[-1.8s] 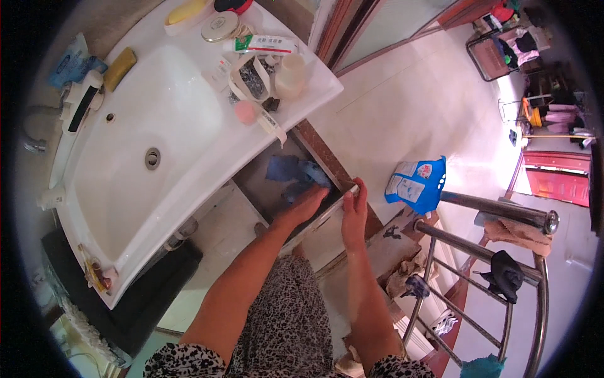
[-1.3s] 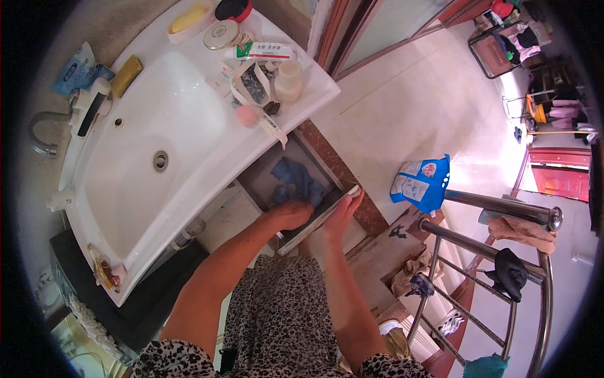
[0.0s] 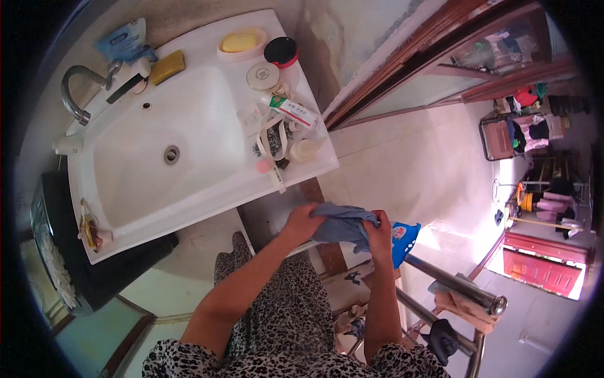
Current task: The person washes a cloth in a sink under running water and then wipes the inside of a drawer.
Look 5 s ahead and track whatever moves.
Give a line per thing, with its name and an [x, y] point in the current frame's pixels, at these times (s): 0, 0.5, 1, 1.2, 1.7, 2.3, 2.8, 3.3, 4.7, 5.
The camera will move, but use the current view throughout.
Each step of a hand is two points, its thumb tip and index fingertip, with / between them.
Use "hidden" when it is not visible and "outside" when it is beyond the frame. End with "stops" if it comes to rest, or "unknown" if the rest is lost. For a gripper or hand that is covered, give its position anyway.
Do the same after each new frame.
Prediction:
blue cleaning cloth: [343, 224] [306, 215] [284, 217] [291, 203] [281, 203] [290, 197] [283, 197] [284, 196] [271, 207] [275, 199]
left hand: [327, 221]/[326, 210] [262, 247]/[266, 240] [252, 256]/[249, 249] [250, 254]/[246, 249] [253, 257]/[248, 251] [257, 256]/[251, 248] stops
right hand: [363, 221]/[367, 215] [309, 220]/[313, 205] [285, 241]/[280, 236] [291, 221]/[289, 218] [291, 221]/[284, 210] [276, 239]/[282, 231] [283, 234]/[285, 228] [291, 230]/[290, 224] [279, 219]/[266, 216] [287, 196]/[275, 191]

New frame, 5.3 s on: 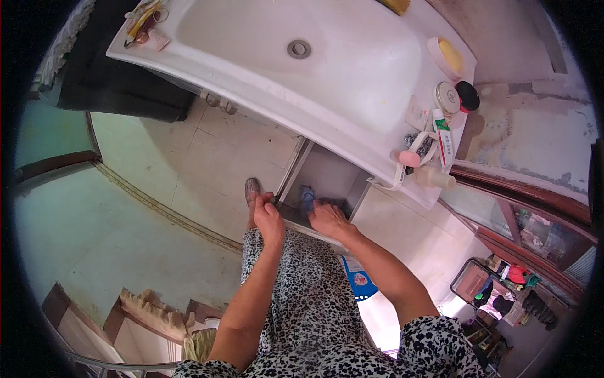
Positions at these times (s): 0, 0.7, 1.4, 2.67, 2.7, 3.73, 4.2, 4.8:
blue cleaning cloth: [311, 200] [350, 251] [323, 206] [321, 232] [317, 228] [309, 189] [319, 196] [326, 209]
left hand: [266, 203]/[268, 194] [270, 203]/[272, 193] [312, 213]/[314, 196] [317, 226]/[311, 226] [310, 221]/[303, 223] [303, 217]/[298, 214] [327, 224]/[324, 223] [324, 224]/[324, 226]
right hand: [312, 212]/[318, 205] [356, 246]/[351, 243] [359, 223]/[344, 213] [313, 239]/[305, 232] [316, 241]/[306, 232] [321, 231]/[311, 228] [319, 232]/[308, 229] [322, 234]/[313, 232]

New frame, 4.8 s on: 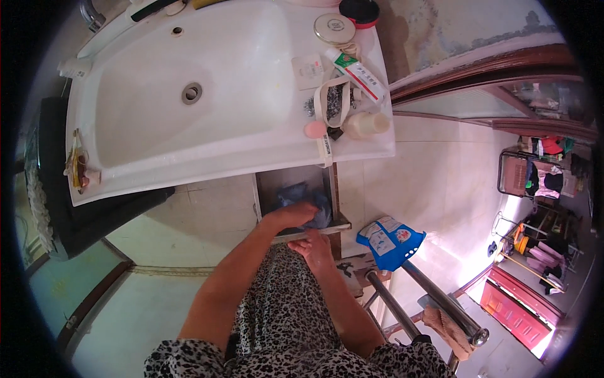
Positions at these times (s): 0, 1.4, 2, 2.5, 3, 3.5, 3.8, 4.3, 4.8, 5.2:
blue cleaning cloth: [306, 201] [280, 192] [296, 176] [296, 177] [304, 193] [367, 199] [309, 187] [273, 195] [352, 206] [298, 199]
left hand: [310, 217]/[314, 216] [246, 232]/[244, 223] [251, 230]/[245, 220] [251, 228]/[246, 218] [254, 229]/[248, 220] [252, 232]/[248, 222] stops
right hand: [309, 228]/[301, 231] [276, 219]/[272, 209] [297, 202]/[292, 193] [301, 211]/[307, 206] [303, 213]/[311, 211] [375, 195]/[377, 190] [303, 210]/[301, 202] [269, 225]/[271, 224] [366, 199]/[368, 204] [303, 214]/[293, 204]

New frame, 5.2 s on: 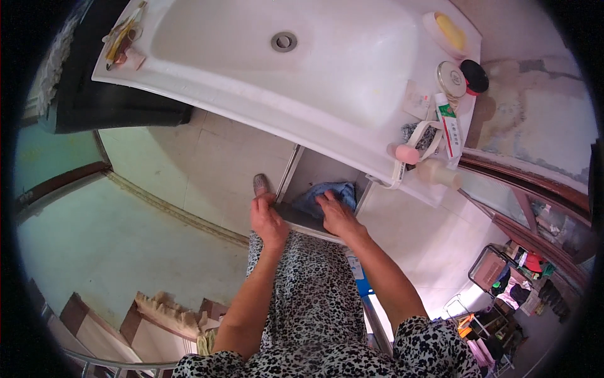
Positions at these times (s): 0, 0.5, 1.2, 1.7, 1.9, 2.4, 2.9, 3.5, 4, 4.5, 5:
blue cleaning cloth: [327, 197] [338, 188] [329, 196] [323, 194] [332, 192] [342, 187] [347, 186] [345, 186] [340, 175] [346, 167] [329, 164]
left hand: [271, 208]/[273, 197] [272, 207]/[273, 196] [270, 207]/[271, 195] [268, 206]/[270, 194] [273, 205]/[275, 194] [280, 204]/[282, 193] [284, 205]/[287, 192] stops
right hand: [325, 212]/[319, 198] [327, 213]/[323, 207] [322, 210]/[324, 206] [318, 217]/[317, 215] [308, 211]/[306, 208] [322, 207]/[321, 201] [320, 200]/[324, 195] [333, 199]/[336, 189] [336, 197]/[332, 187] [334, 201]/[325, 192] [319, 195]/[315, 181]

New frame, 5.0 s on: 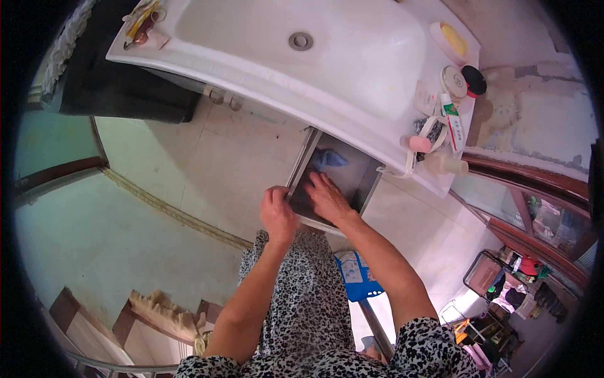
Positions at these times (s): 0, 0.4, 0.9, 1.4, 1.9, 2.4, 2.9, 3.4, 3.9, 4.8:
blue cleaning cloth: [326, 163] [327, 154] [322, 189] [338, 184] [330, 196] [299, 205] [286, 199] [313, 213] [295, 194] [347, 213]
left hand: [280, 202]/[285, 190] [282, 201]/[285, 187] [284, 201]/[287, 190] [278, 199]/[284, 190] [278, 198]/[283, 190] [277, 199]/[282, 190] [267, 192]/[275, 184] [256, 191]/[270, 181] [262, 208]/[268, 204] [298, 217]/[299, 200]
right hand: [315, 195]/[311, 181] [335, 155]/[345, 136] [311, 201]/[321, 190] [338, 197]/[343, 189] [327, 208]/[334, 205] [306, 223]/[303, 208] [292, 219]/[290, 207] [318, 227]/[318, 216] [292, 214]/[292, 200] [362, 220]/[359, 210]

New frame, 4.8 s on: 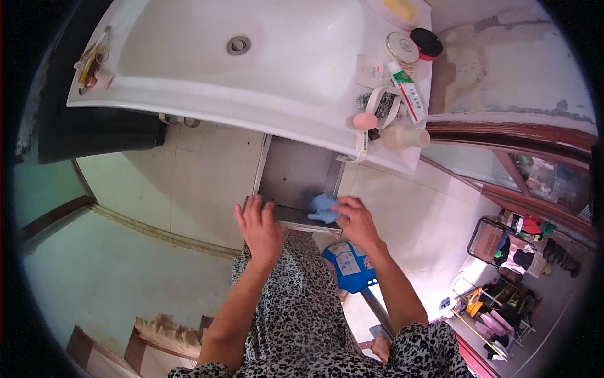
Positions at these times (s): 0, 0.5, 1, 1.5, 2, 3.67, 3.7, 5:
blue cleaning cloth: [324, 207] [325, 201] [258, 163] [271, 149] [291, 193] [287, 178] [287, 177] [303, 167]
left hand: [274, 219]/[271, 202] [321, 220]/[319, 204] [258, 197]/[258, 177] [269, 165]/[272, 144] [297, 204]/[291, 200] [262, 213]/[259, 196] [261, 213]/[258, 196] [248, 216]/[245, 196]
right hand: [341, 211]/[335, 201] [336, 212]/[333, 194] [281, 234]/[280, 219] [281, 225]/[282, 215] [306, 210]/[310, 193] [269, 200]/[269, 199] [268, 201]/[268, 200] [305, 206]/[302, 201]

